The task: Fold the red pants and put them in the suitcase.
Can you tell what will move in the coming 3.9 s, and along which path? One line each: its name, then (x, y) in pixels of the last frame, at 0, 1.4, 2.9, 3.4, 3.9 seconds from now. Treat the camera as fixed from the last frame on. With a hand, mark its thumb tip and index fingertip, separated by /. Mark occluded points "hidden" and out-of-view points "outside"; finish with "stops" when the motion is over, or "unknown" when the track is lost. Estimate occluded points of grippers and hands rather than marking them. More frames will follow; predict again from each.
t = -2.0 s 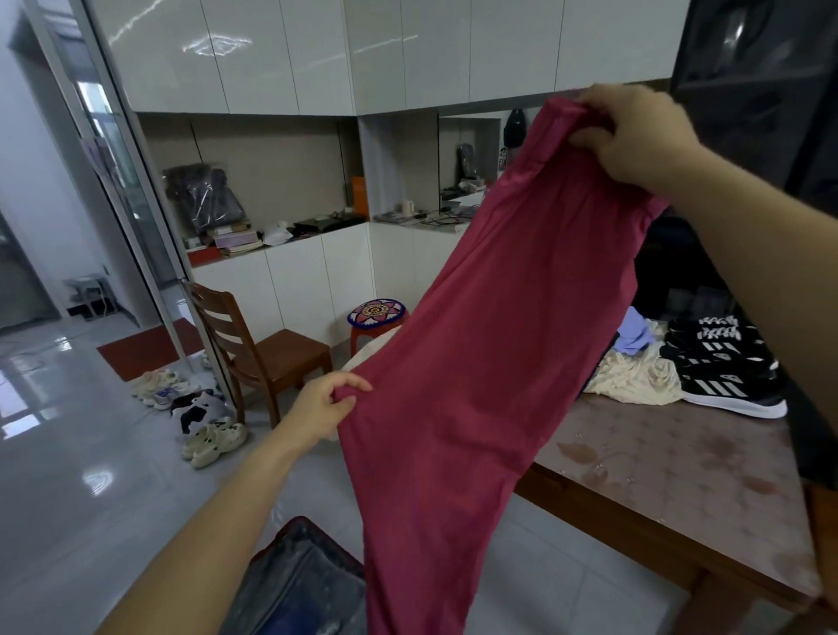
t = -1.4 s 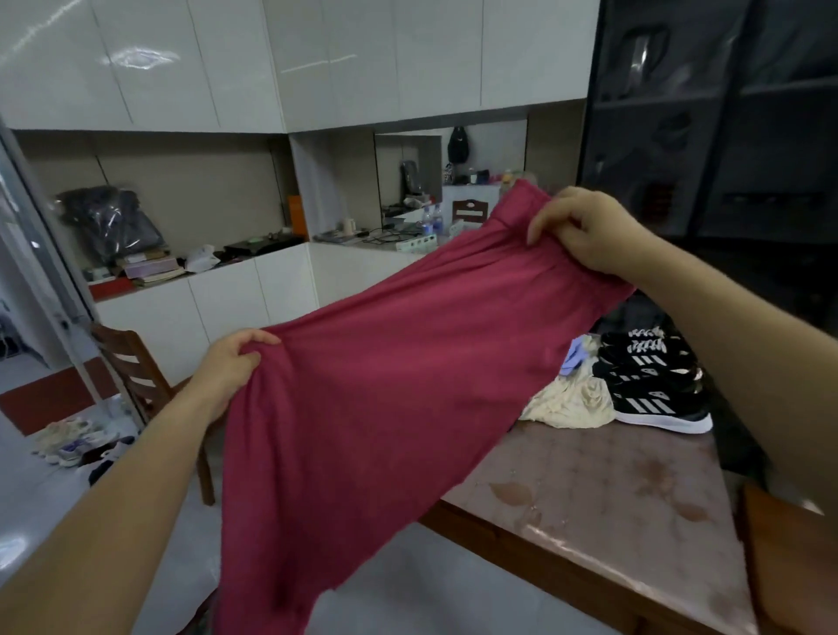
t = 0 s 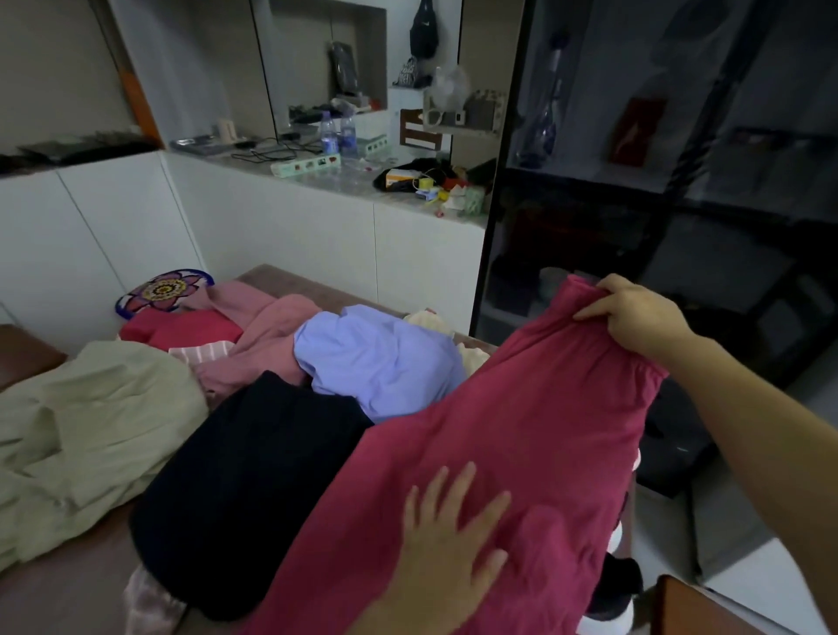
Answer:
red pants: (491, 471) (451, 543) outside outside outside
left hand: (504, 566)/(505, 498) (445, 489)/(403, 449) (272, 615)/(262, 592) outside/(325, 585) outside
right hand: (612, 311)/(571, 317) (489, 548)/(469, 471) outside outside (409, 609)/(431, 533)

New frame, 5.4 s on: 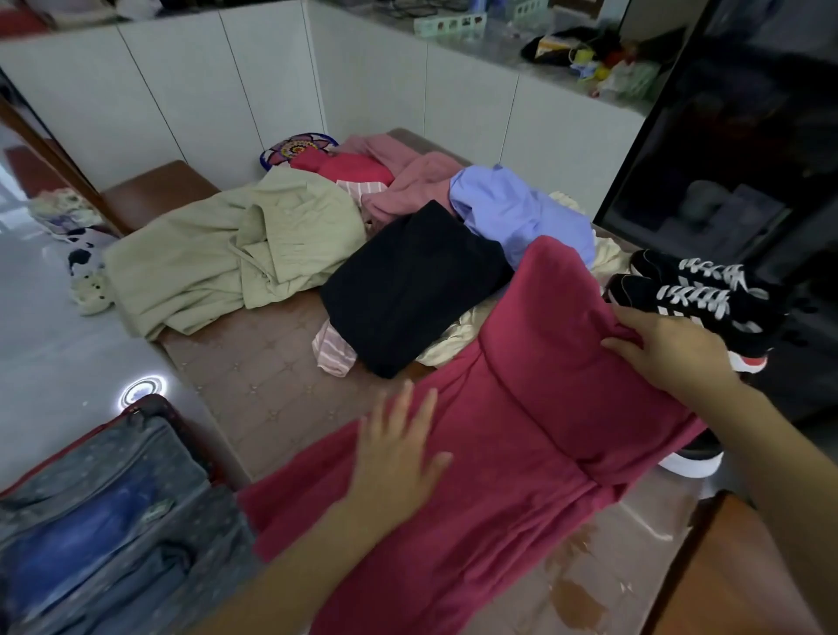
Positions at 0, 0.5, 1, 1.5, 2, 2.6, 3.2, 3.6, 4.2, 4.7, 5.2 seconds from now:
red pants: (504, 439) (440, 470) (435, 466) (433, 486) (509, 435) (464, 481) (463, 504) (475, 516) (457, 509) (450, 508) (460, 505)
left hand: (448, 451)/(431, 392) (430, 372)/(377, 341) (430, 421)/(392, 365) (414, 502)/(392, 431) (470, 456)/(447, 399) (374, 436)/(367, 402) (438, 438)/(412, 377) (446, 442)/(416, 406) (415, 454)/(387, 378) (400, 418)/(383, 414) (426, 461)/(412, 377)
right hand: (599, 338)/(596, 302) (470, 464)/(455, 437) (455, 468)/(464, 428) (503, 422)/(538, 385) (572, 351)/(588, 340) (421, 536)/(416, 507) (485, 525)/(524, 475) (511, 553)/(590, 525) (509, 522)/(540, 463) (534, 471)/(550, 470) (527, 469)/(589, 425)

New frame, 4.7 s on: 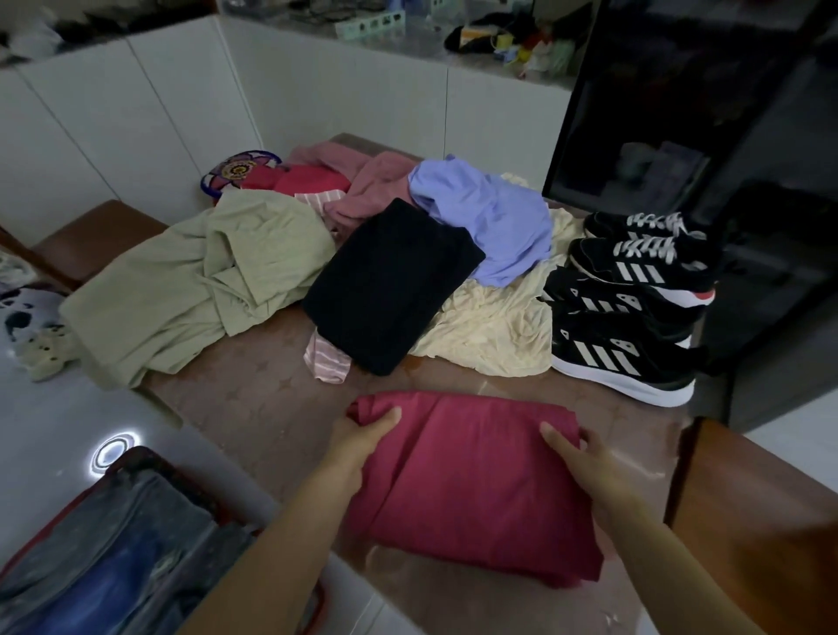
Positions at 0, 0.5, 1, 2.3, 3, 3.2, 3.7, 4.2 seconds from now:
red pants: (471, 482) (479, 476) (468, 466) (477, 452) (456, 462) (380, 475) outside (200, 631)
left hand: (408, 409)/(389, 410) (441, 442)/(412, 368) (420, 573)/(442, 485) (419, 446)/(415, 432) (396, 444)/(380, 442) (301, 476)/(286, 474) outside outside
right hand: (540, 431)/(553, 427) (534, 429)/(580, 379) (517, 604)/(497, 509) (551, 466)/(552, 458) (521, 427)/(537, 428) (440, 432)/(453, 425) (154, 567)/(168, 560) (201, 570)/(214, 558)

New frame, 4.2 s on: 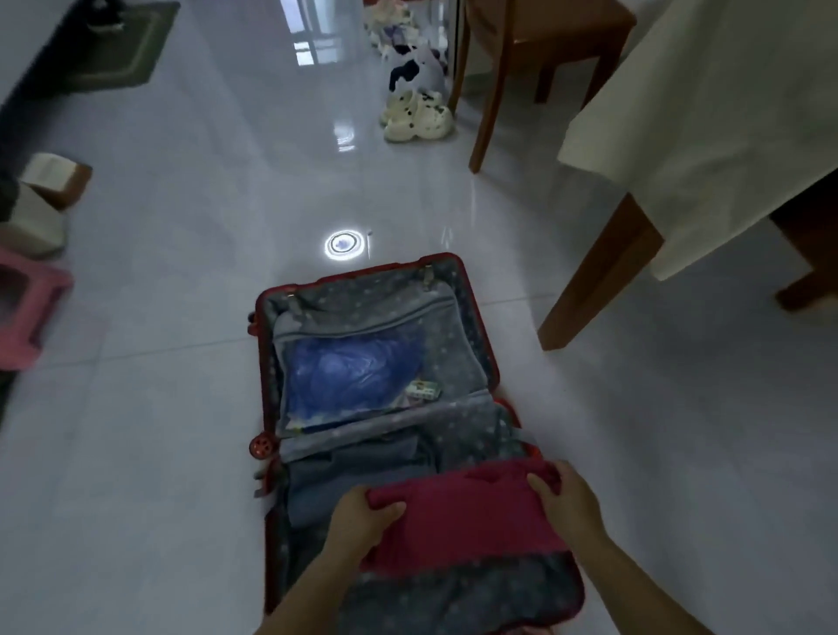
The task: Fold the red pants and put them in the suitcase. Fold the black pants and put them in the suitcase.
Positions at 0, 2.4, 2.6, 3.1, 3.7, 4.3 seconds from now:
red pants: (461, 517) (592, 472) (592, 472) hidden hidden hidden
left hand: (407, 505)/(388, 504) (612, 403)/(584, 331) outside unknown
right hand: (528, 473)/(537, 468) outside/(778, 405) unknown

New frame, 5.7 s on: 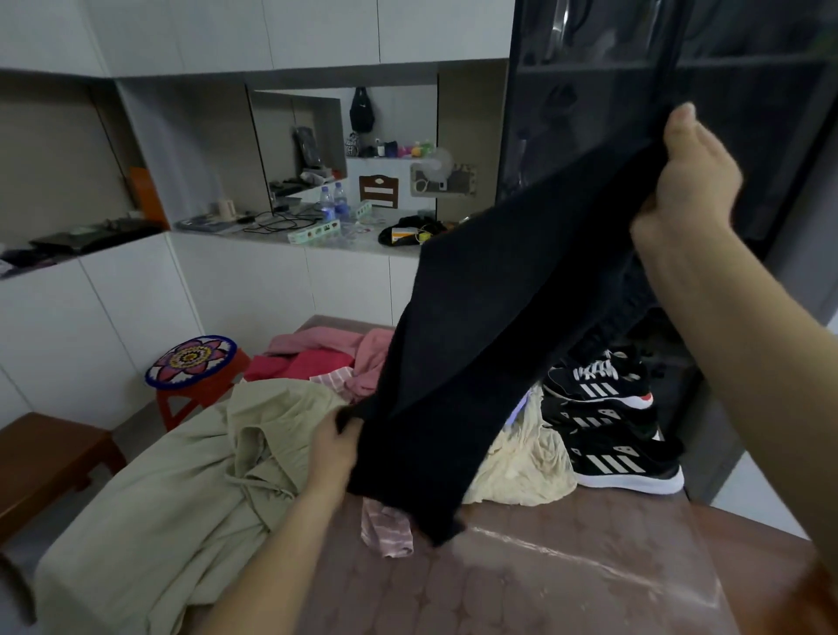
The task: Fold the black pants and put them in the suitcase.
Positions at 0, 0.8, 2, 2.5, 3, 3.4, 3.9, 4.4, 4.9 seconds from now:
black pants: (491, 321) (445, 537) hidden hidden hidden (520, 480) (470, 515) (516, 527) (505, 526)
left hand: (357, 420)/(366, 412) (305, 465)/(295, 471) unknown
right hand: (670, 108)/(643, 117) (613, 549)/(627, 587) unknown

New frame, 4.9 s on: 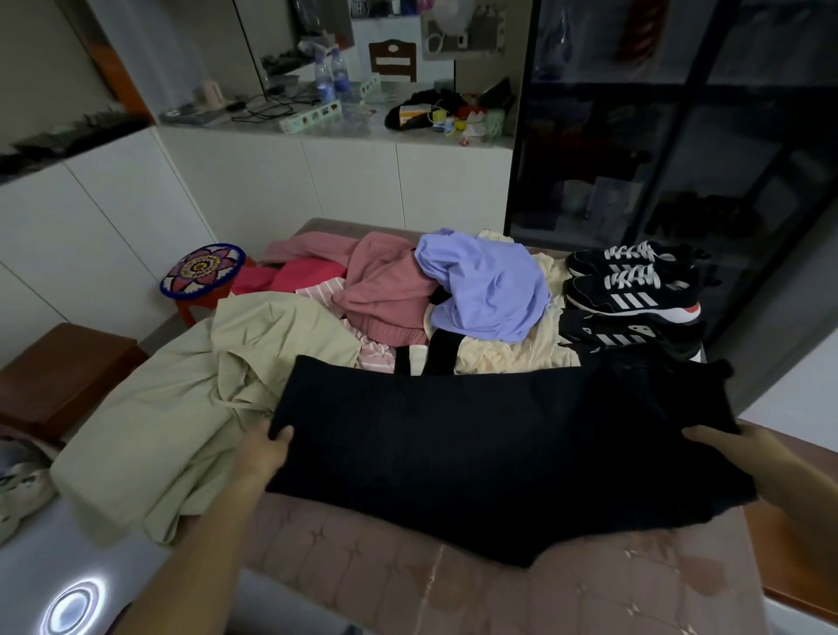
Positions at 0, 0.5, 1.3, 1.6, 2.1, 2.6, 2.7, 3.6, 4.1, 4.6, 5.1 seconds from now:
black pants: (504, 452) (461, 473) (470, 481) (480, 479) (538, 481) (547, 479) (549, 485) (530, 487) (512, 480) (518, 485) (509, 481)
left hand: (292, 423)/(283, 418) (358, 467)/(326, 436) (279, 446)/(255, 438) (329, 413)/(328, 397) (521, 474)/(520, 455) (500, 492)/(485, 434) (503, 494)/(490, 436) (466, 458)/(451, 414) (591, 567)/(606, 519) (610, 617)/(623, 534) (581, 584)/(586, 504)
right hand: (664, 434)/(699, 441) (620, 451)/(646, 476) (629, 479)/(654, 479) (632, 462)/(671, 432) (558, 450)/(555, 444) (619, 441)/(622, 433) (617, 456)/(636, 444) (605, 515)/(630, 498) (606, 456)/(621, 462) (606, 475)/(625, 467) (609, 465)/(613, 488)

